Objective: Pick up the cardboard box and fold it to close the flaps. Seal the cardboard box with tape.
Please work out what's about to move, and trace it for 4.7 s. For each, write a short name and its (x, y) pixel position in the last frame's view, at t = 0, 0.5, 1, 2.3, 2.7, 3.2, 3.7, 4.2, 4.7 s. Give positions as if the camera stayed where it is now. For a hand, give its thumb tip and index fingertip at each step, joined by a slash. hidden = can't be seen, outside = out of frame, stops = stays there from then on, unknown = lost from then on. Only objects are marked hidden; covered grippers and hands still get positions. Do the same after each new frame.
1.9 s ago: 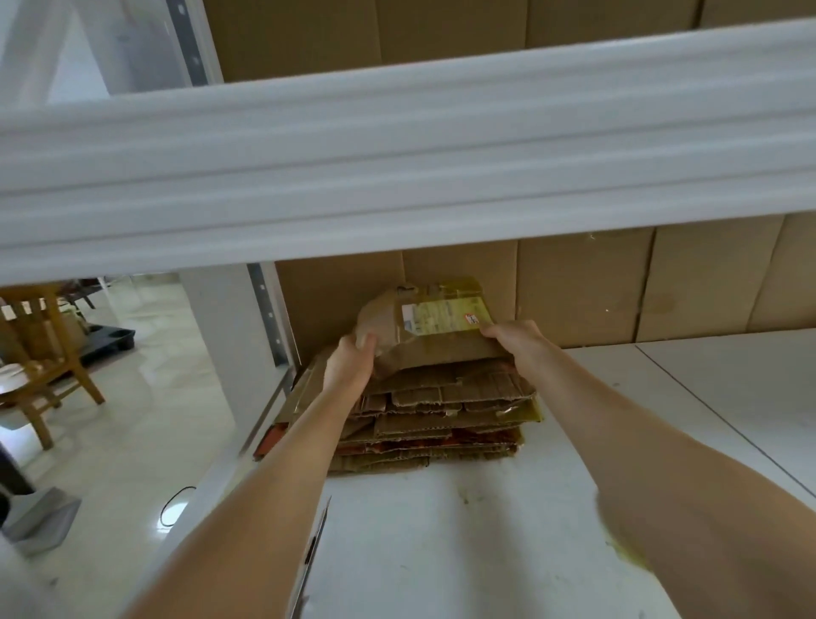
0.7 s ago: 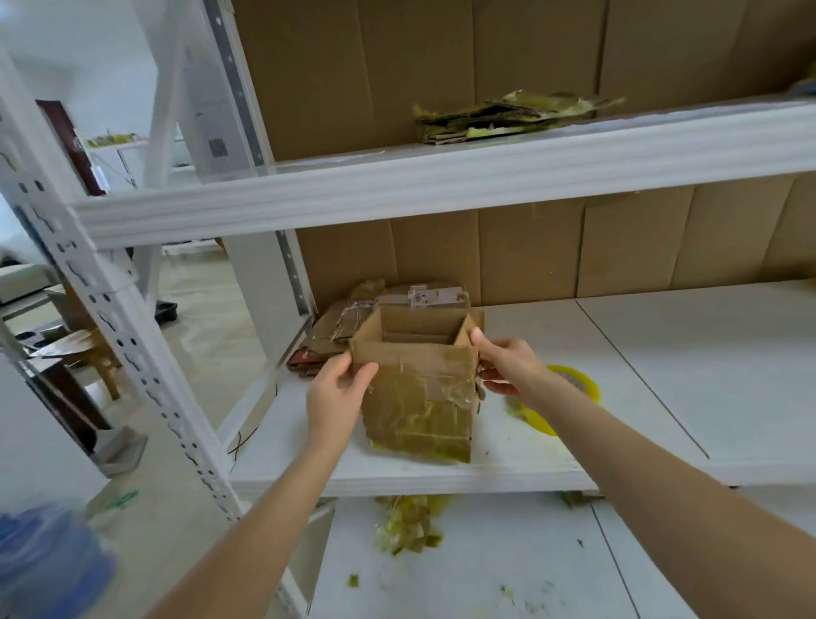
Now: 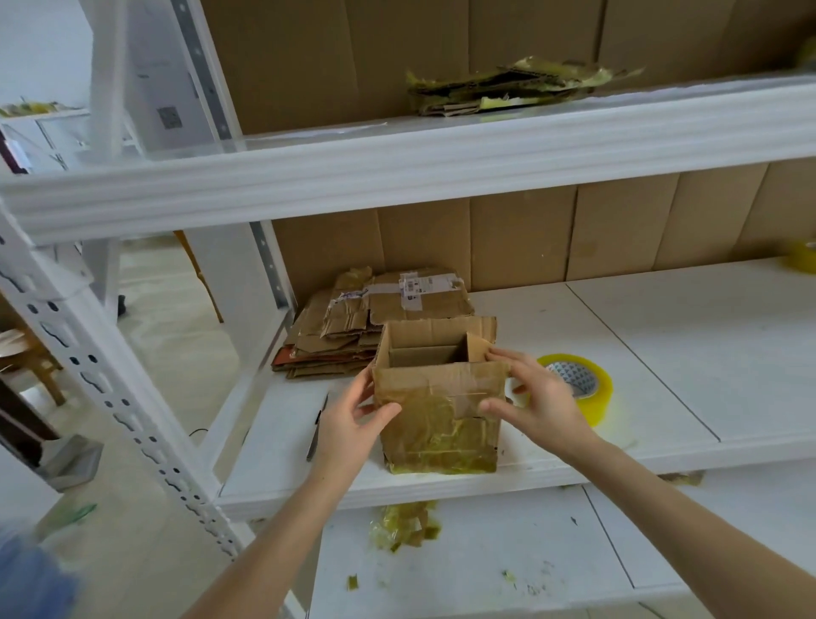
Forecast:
yellow packing tape roll: (574, 388) (574, 388) (574, 388) (574, 388) (574, 388) (563, 391) (523, 311) (464, 330) (462, 321)
left hand: (396, 405)/(381, 361) (388, 399)/(399, 400) (413, 392)/(381, 309) (414, 391)/(406, 343) (421, 387)/(414, 340) (419, 386)/(420, 341) (424, 390)/(428, 346) (413, 316)/(415, 318) (404, 324)/(407, 332)
right hand: (477, 399)/(487, 350) (489, 384)/(481, 374) (488, 377)/(509, 327) (463, 387)/(459, 345) (469, 384)/(467, 342) (537, 395)/(554, 378) (511, 293)/(514, 304) (420, 296)/(443, 305) (468, 328)/(468, 296)

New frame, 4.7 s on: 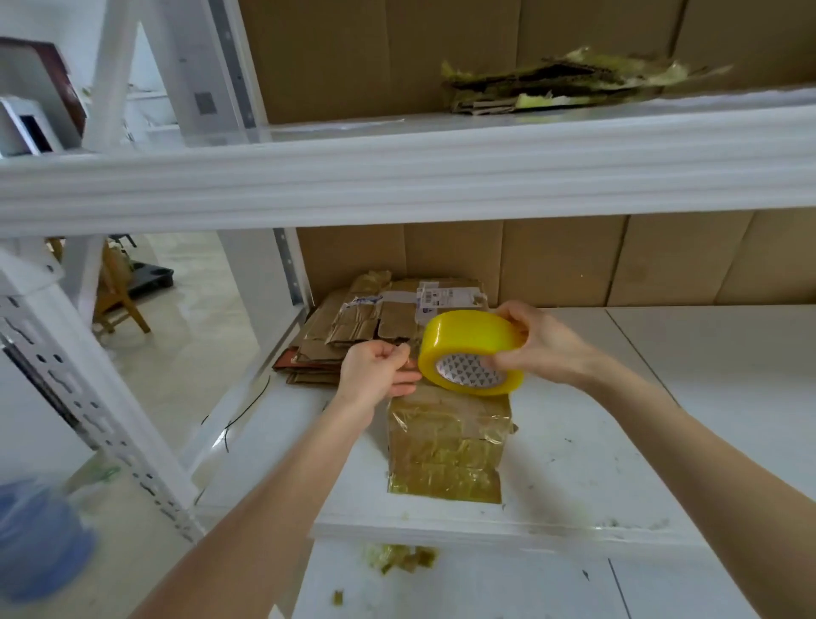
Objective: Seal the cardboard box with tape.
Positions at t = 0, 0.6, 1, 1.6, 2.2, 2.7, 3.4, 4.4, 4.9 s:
small taped cardboard box: (447, 442) (447, 442) (447, 442) (447, 442) (458, 438) (454, 437) (459, 434) (449, 419) (431, 413)
yellow packing tape roll: (472, 354) (484, 355) (475, 352) (488, 355) (503, 354) (524, 364) (552, 375) (588, 427) (570, 422)
left hand: (406, 348)/(409, 357) (383, 368)/(387, 379) (380, 370)/(386, 380) (390, 400)/(391, 407) (449, 411)/(419, 345) (439, 412)/(428, 355) (466, 416)/(454, 361) (516, 411)/(505, 368) (488, 403)/(482, 365)
right hand: (477, 364)/(482, 324) (453, 347)/(459, 307) (469, 346)/(474, 305) (457, 348)/(452, 310) (499, 360)/(505, 318) (501, 347)/(502, 315) (546, 367)/(546, 335) (571, 385)/(567, 397) (539, 387)/(549, 399)

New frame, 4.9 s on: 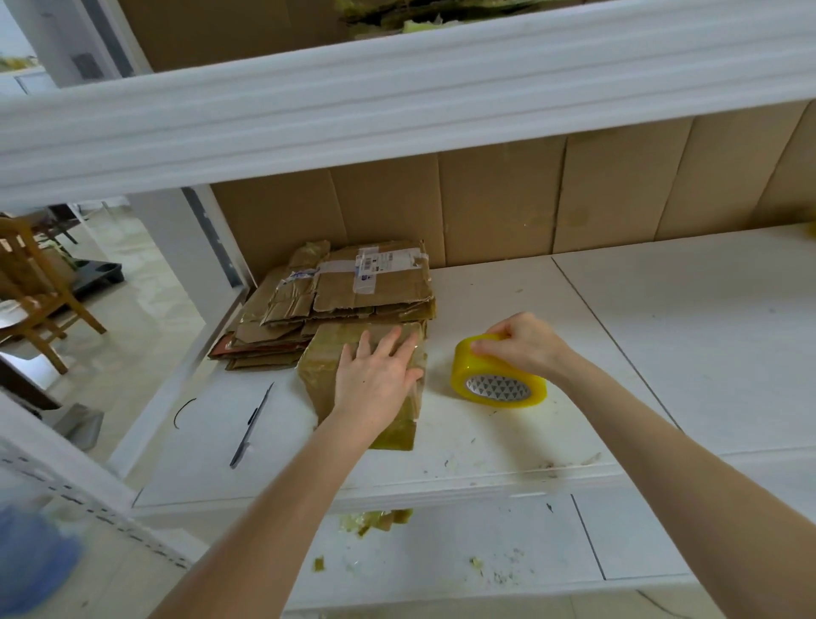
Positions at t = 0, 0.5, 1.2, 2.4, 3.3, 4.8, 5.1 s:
yellow packing tape roll: (498, 374) (488, 375) (493, 381) (515, 373) (519, 376) (584, 364) (587, 367)
thin metal utility knife: (251, 426) (263, 393) (401, 331) (404, 356) (429, 362) (502, 369) (497, 377)
left hand: (421, 365)/(414, 327) (272, 407)/(256, 396) (392, 339)/(386, 341) (393, 366)/(395, 359) (413, 373)/(427, 350) (492, 363)/(495, 350) (560, 325)/(552, 308)
right hand: (470, 343)/(481, 354) (458, 342)/(469, 349) (447, 345)/(463, 349) (477, 342)/(474, 348) (477, 341)/(476, 347) (576, 312)/(574, 319) (576, 324)/(576, 331)

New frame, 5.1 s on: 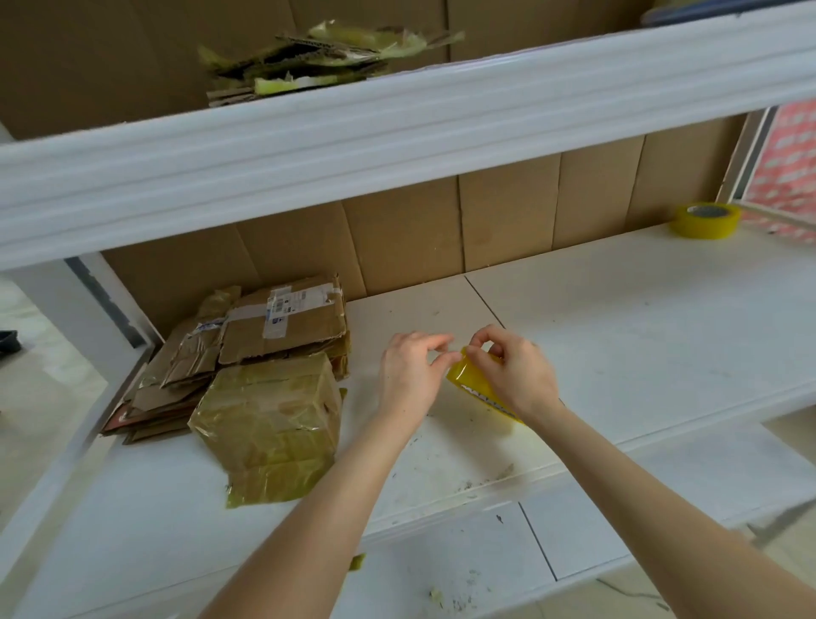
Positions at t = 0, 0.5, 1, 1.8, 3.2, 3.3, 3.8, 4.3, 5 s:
small taped cardboard box: (270, 428) (270, 428) (274, 435) (290, 445) (315, 429) (314, 429) (293, 429) stops
yellow packing tape roll: (485, 384) (489, 398) (472, 415) (472, 415) (461, 410) (445, 409) (354, 440) (342, 455) (384, 441)
thin metal utility knife: (412, 407) (403, 427) stops
left hand: (458, 347)/(451, 331) (380, 374)/(386, 368) (233, 399)/(221, 375) (263, 424)/(215, 397) (304, 444)/(301, 400) (304, 452)/(301, 400) (298, 386)/(297, 397) (245, 420)/(254, 429) (200, 444)/(207, 455)
right hand: (472, 344)/(473, 351) (441, 408)/(445, 393) (266, 406)/(302, 364) (305, 408)/(320, 372) (453, 419)/(458, 406) (443, 417)/(442, 395) (338, 428)/(343, 425) (330, 460)/(346, 441) (351, 433)/(378, 435)

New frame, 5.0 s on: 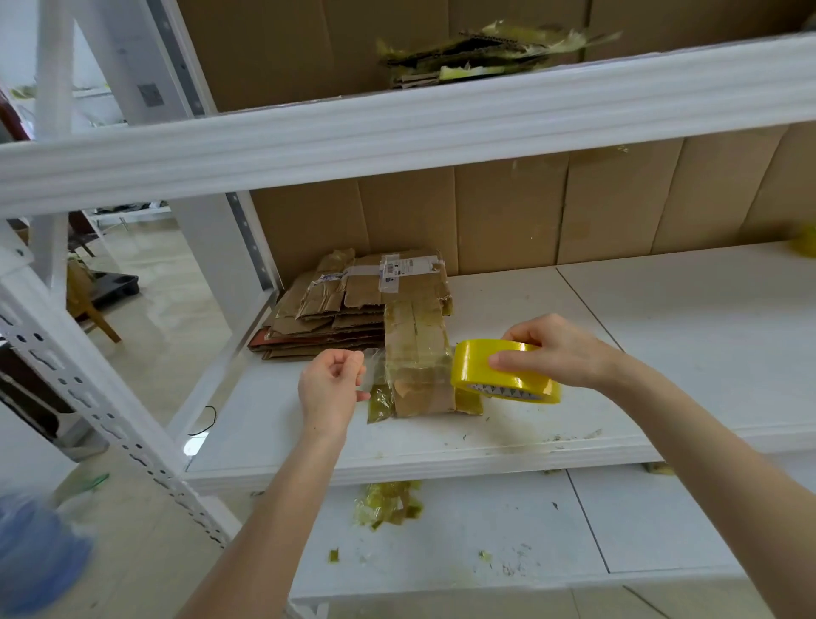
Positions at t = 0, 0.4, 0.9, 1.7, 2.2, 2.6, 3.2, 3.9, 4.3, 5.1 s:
small taped cardboard box: (418, 357) (418, 357) (418, 357) (418, 357) (420, 351) (427, 351) (428, 347) (425, 343) (414, 340) (425, 343)
yellow packing tape roll: (505, 371) (520, 355) (512, 360) (489, 356) (508, 357) (512, 358) (501, 365) (470, 324) (468, 303) (476, 304)
thin metal utility knife: (498, 383) (498, 383) (498, 383) (498, 383) (498, 383) (498, 383) (498, 383) (498, 383) (498, 383) (504, 399)
left hand: (351, 352)/(358, 360) (334, 356)/(341, 360) (353, 365)/(350, 363) (377, 354)/(360, 338) (436, 370)/(446, 331) (436, 367)/(449, 343) (433, 368)/(449, 341) (418, 376)/(428, 330) (469, 434)/(475, 421) (477, 428)/(478, 419)
right hand: (484, 357)/(500, 366) (487, 342)/(506, 335) (492, 345)/(512, 351) (464, 342)/(488, 344) (484, 345)/(505, 341) (490, 347)/(507, 337) (483, 370)/(496, 357) (459, 322)/(468, 307) (457, 297)/(462, 287) (467, 296)/(470, 288)

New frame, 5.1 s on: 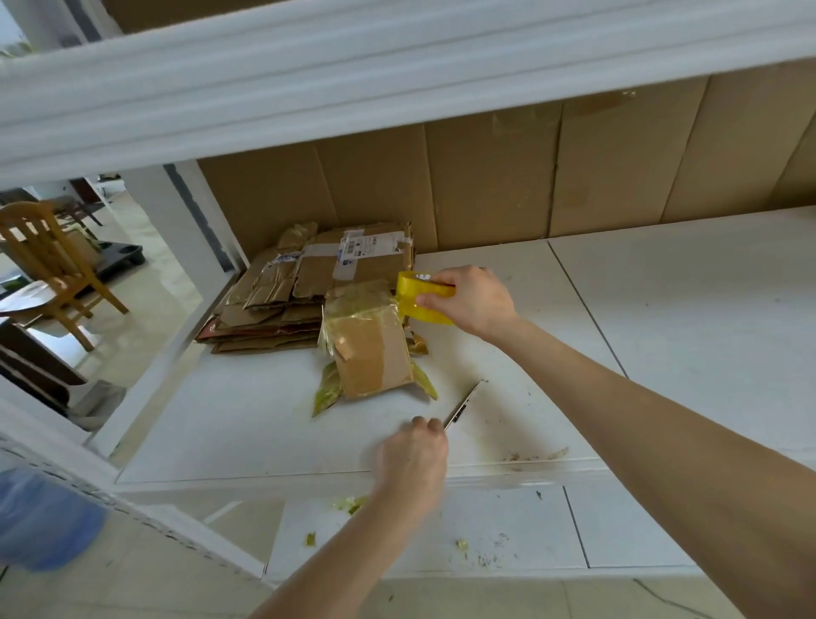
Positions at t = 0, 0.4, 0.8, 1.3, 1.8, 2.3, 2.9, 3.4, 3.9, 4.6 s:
small taped cardboard box: (369, 345) (368, 353) (355, 365) (349, 373) (355, 368) (361, 364) (366, 367) (366, 367) (366, 367) (357, 361)
yellow packing tape roll: (430, 297) (432, 315) (426, 355) (425, 400) (460, 389) (473, 380) (478, 393) (491, 394) (496, 394) (493, 388)
thin metal utility knife: (462, 406) (434, 424) (294, 338) (351, 314) (408, 347) (408, 340) (383, 338) (403, 399) (409, 390) hidden
left hand: (427, 441)/(431, 429) (406, 434)/(402, 436) (280, 395)/(277, 408) (320, 363)/(315, 373) (363, 378)/(356, 388) (371, 366)/(364, 371) (349, 368)/(355, 337) (377, 426)/(381, 395) (386, 421)/(400, 370) (383, 421)/(395, 398)
right hand: (416, 290)/(425, 277) (415, 308)/(427, 295) (407, 343)/(427, 336) (412, 391)/(426, 383) (435, 385)/(450, 349) (450, 364)/(455, 340) (452, 369)/(457, 368) (454, 360)/(456, 363) (457, 355)/(456, 361) (472, 353)/(469, 361)

